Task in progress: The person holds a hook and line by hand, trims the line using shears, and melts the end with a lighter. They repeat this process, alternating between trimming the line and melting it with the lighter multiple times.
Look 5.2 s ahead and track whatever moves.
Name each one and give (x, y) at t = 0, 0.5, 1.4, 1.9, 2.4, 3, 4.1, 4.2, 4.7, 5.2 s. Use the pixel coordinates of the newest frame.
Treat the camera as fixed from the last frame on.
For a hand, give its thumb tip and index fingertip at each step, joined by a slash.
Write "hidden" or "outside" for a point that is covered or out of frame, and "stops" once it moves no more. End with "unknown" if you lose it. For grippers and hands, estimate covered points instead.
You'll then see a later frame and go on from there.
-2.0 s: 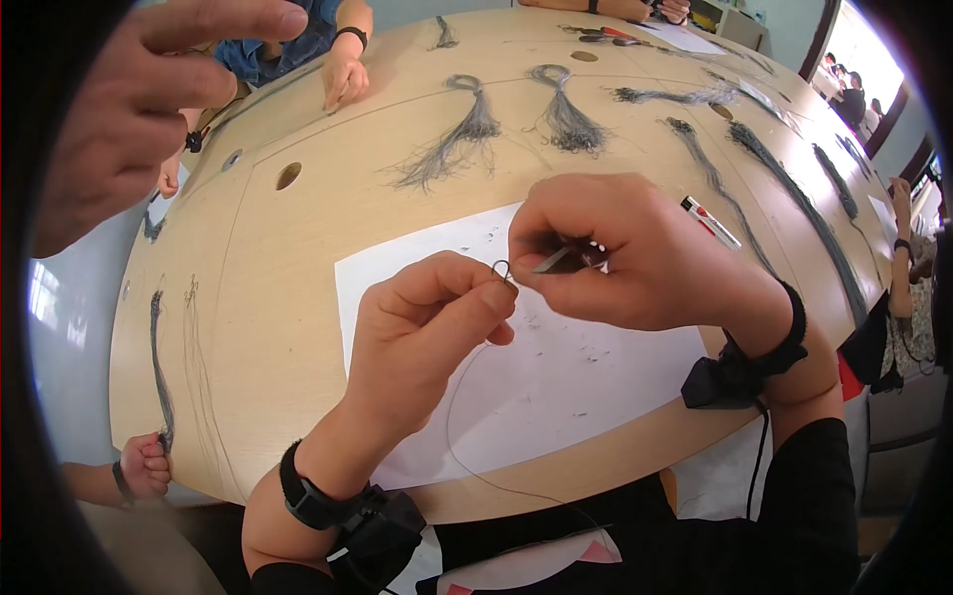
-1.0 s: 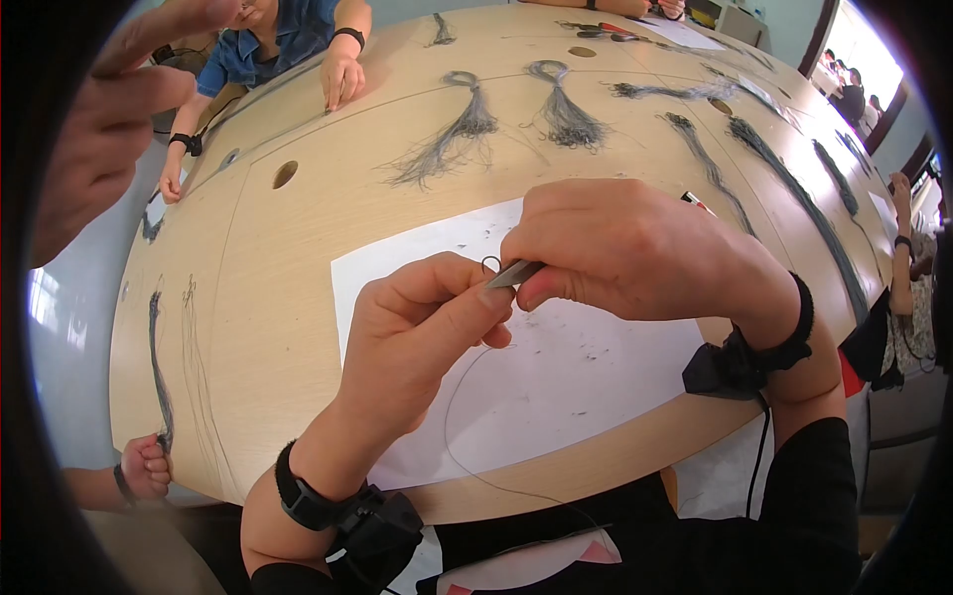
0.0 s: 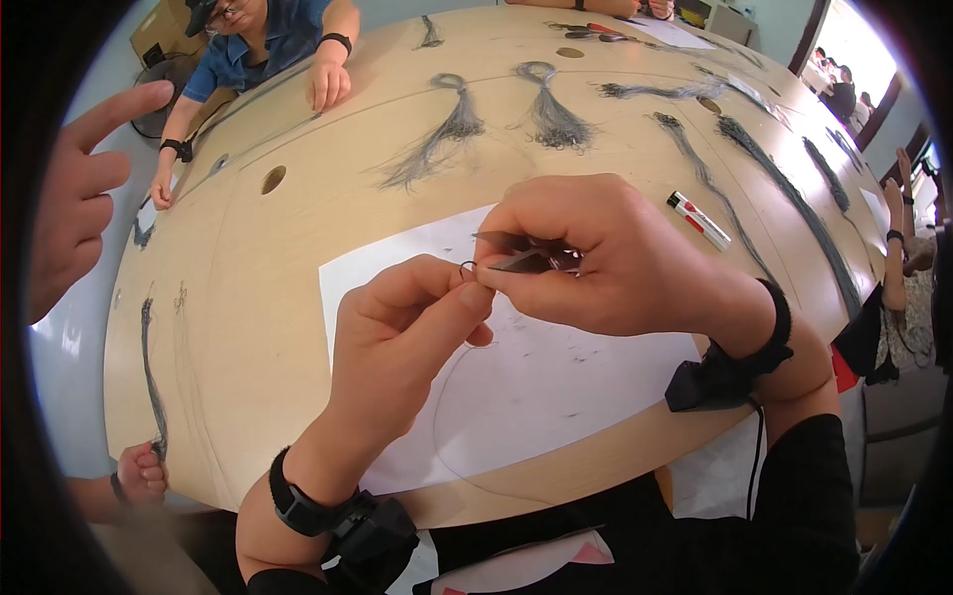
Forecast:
fishing hook with thin line: (471, 271) (456, 259) (480, 272) (473, 266) (458, 254) (451, 253) (455, 256) (455, 256) (457, 256) (477, 274)
pink thread shears: (542, 257) (519, 258) (519, 268) (507, 271) (529, 216) (537, 118) (621, 106) (583, 128) (522, 259) (528, 274)
left hand: (474, 294)/(485, 289) (451, 281)/(472, 287) (471, 295)/(487, 293) (470, 287)/(485, 293) (460, 272)/(470, 281) stops
right hand: (516, 287)/(507, 266) (517, 304)/(488, 245) (517, 305)/(509, 261) (511, 304)/(498, 267) (526, 252)/(511, 221) (551, 132)/(524, 104) (622, 119)/(607, 89) (591, 143)/(569, 110) (492, 278)/(484, 245) (517, 281)/(501, 259)

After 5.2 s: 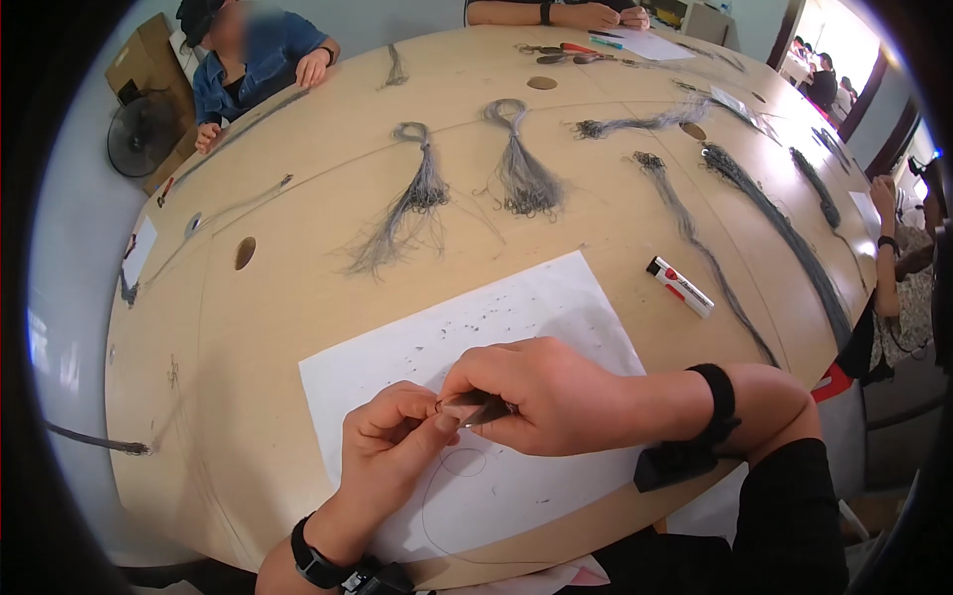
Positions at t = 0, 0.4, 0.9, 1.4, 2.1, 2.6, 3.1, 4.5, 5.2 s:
fishing hook with thin line: (441, 405) (441, 408) (427, 392) (435, 401) (441, 401) (432, 397) (415, 379) (445, 402) (445, 404)
pink thread shears: (488, 409) (487, 412) (503, 360) (488, 396) (492, 398) (486, 398) (457, 385) (465, 409) (488, 391)
left hand: (447, 420)/(450, 415) (444, 419)/(451, 415) (430, 408)/(437, 404) (435, 415)/(447, 411) (437, 419)/(453, 416) (418, 412)/(438, 409) (409, 396)/(426, 397) (441, 420)/(450, 412) (444, 424)/(453, 419)
right hand: (478, 416)/(460, 396) (478, 430)/(474, 400) (472, 372)/(469, 354) (455, 407)/(453, 392) (461, 410)/(461, 399) (451, 408)/(455, 394) (464, 408)/(430, 351) (471, 432)/(437, 381) (472, 415)/(472, 401)

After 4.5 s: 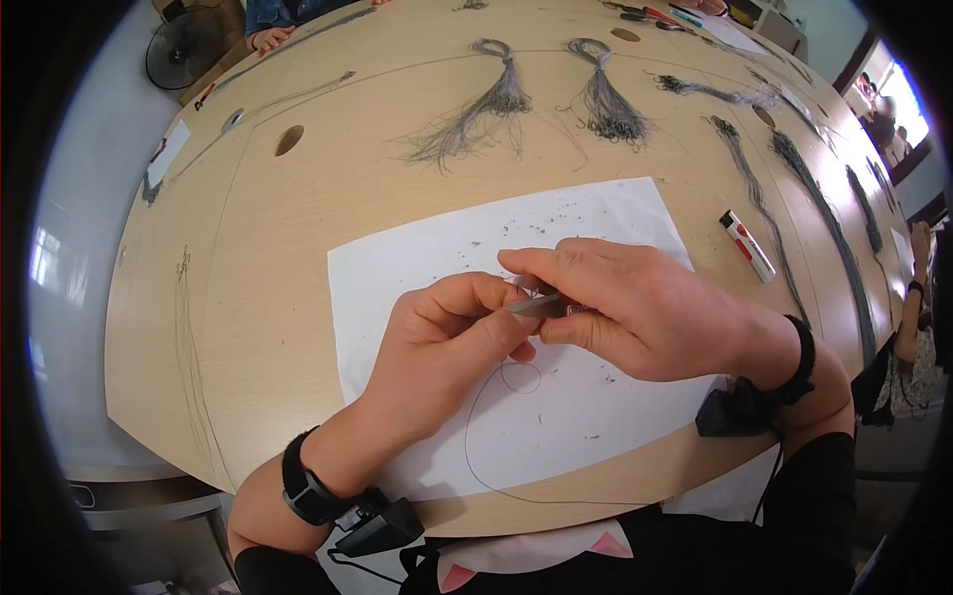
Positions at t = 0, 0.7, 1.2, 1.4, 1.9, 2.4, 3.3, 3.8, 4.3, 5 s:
fishing hook with thin line: (529, 292) (529, 293) (508, 274) (514, 281) (522, 287) (525, 289) stops
pink thread shears: (554, 302) (587, 284) (571, 276) (558, 292) (548, 295) (556, 297) (603, 281) (590, 281) (565, 302) (565, 300)
left hand: (520, 312)/(532, 306) (525, 318)/(535, 315) (506, 295)/(519, 301) (506, 303)/(519, 304) (517, 310)/(527, 307) (517, 310)/(526, 310) (525, 318)/(535, 314) (515, 306)/(532, 311) (525, 316)/(537, 320) (523, 315)/(537, 314)
right hand: (559, 330)/(524, 265) (563, 310)/(563, 295) (564, 308)/(537, 251) (556, 321)/(527, 263) (556, 326)/(539, 290) (556, 330)/(542, 294) (565, 307)/(565, 303) (576, 319)/(561, 271) (559, 333)/(536, 280) (558, 335)/(537, 285)

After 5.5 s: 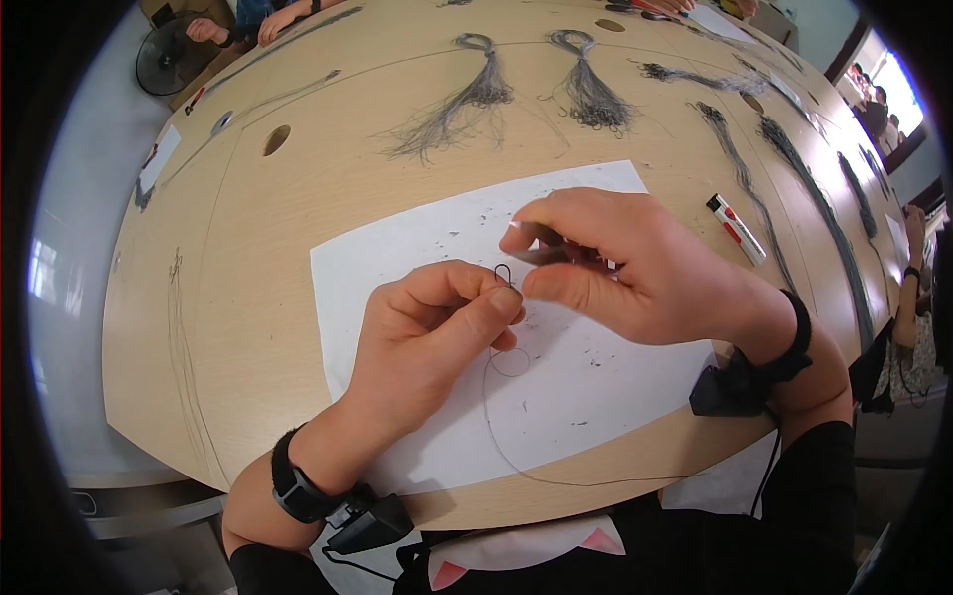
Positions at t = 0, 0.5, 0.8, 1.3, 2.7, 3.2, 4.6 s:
fishing hook with thin line: (503, 274) (502, 275) (508, 282) (511, 288) (514, 290) (512, 285) (505, 280)
pink thread shears: (566, 254) (568, 263) (547, 290) (539, 299) (539, 298) (589, 265) (547, 288)
left hand: (500, 299)/(511, 297) (496, 296)/(511, 295) (503, 303)/(516, 307) (511, 307)/(523, 313) (514, 321)/(518, 323) (511, 308)/(516, 307) (507, 305)/(517, 303)
right hand: (540, 287)/(539, 259) (549, 294)/(540, 265) (547, 323)/(511, 266) (538, 327)/(517, 286) (541, 337)/(527, 289) (544, 293)/(547, 283) (540, 307)/(516, 275)

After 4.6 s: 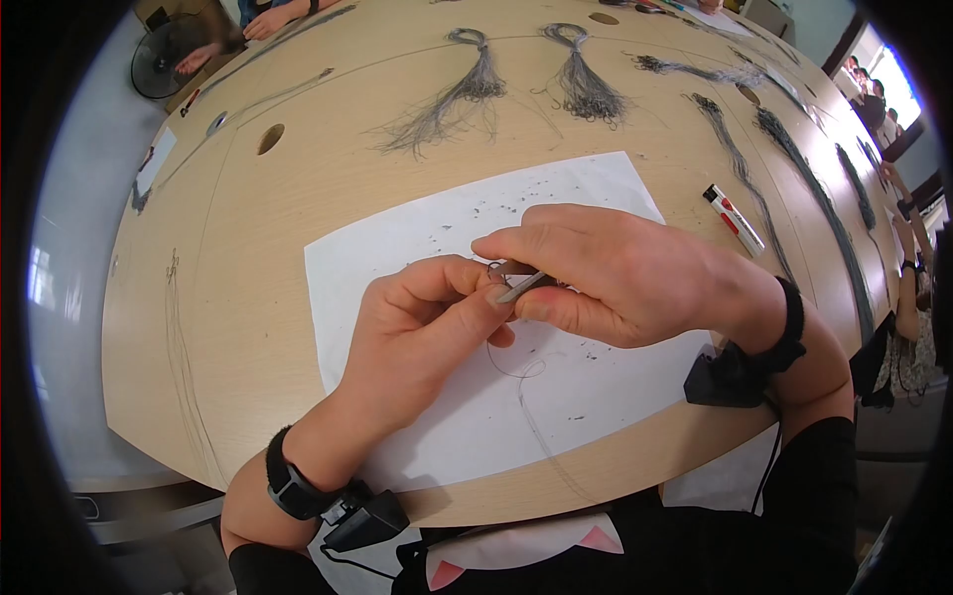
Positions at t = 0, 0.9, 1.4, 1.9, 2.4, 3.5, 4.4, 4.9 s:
fishing hook with thin line: (496, 272) (498, 272) (502, 269) (488, 263) (481, 262) (470, 247) (491, 258) (488, 260)
pink thread shears: (536, 278) (579, 252) (578, 249) (612, 183) (622, 200) stops
white, red and black lighter: (734, 219) (734, 219) (734, 219) (734, 219) (747, 229) (509, 313) (537, 328) (526, 324)
left hand: (497, 297)/(509, 295) (500, 297)/(507, 292) (499, 291)/(508, 292) (487, 282)/(496, 287) (476, 282)/(486, 290) (466, 273)/(490, 277) (483, 284)/(501, 279) (482, 286)/(501, 290)
right hand: (531, 299)/(507, 267) (537, 281)/(546, 279) (539, 259)/(547, 261) (601, 203)/(606, 191) (737, 227)/(749, 219) (542, 212)/(527, 240) (539, 227)/(554, 322) (538, 241)/(551, 324)

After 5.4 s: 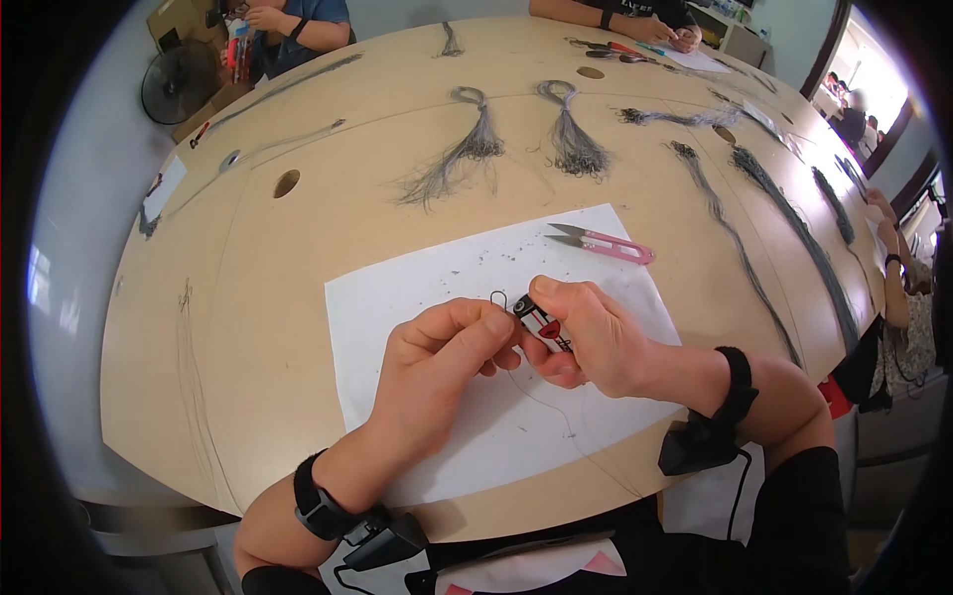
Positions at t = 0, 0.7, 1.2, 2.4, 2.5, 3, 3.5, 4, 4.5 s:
fishing hook with thin line: (499, 300) (494, 296) (504, 303) (513, 316) (513, 317) (503, 303) (507, 309) (512, 323) (512, 318)
white, red and black lighter: (543, 326) (555, 307) (559, 285) (562, 296) (561, 296) (568, 273) (564, 282) (556, 310) (559, 305)
left hand: (496, 316)/(513, 326) (490, 318)/(505, 321) (498, 319)/(512, 325) (506, 331)/(522, 343) (504, 332)/(520, 344) (500, 320)/(515, 329) (507, 327)/(514, 329) (510, 338)/(517, 339) (511, 336)/(516, 333)
right hand: (540, 283)/(548, 347) (550, 258)/(548, 336) (525, 302)/(528, 306) (529, 317)/(538, 324) (529, 314)/(535, 321) (542, 305)/(537, 307) (545, 314)/(543, 318) (543, 329)/(540, 321) (539, 329)/(537, 321)

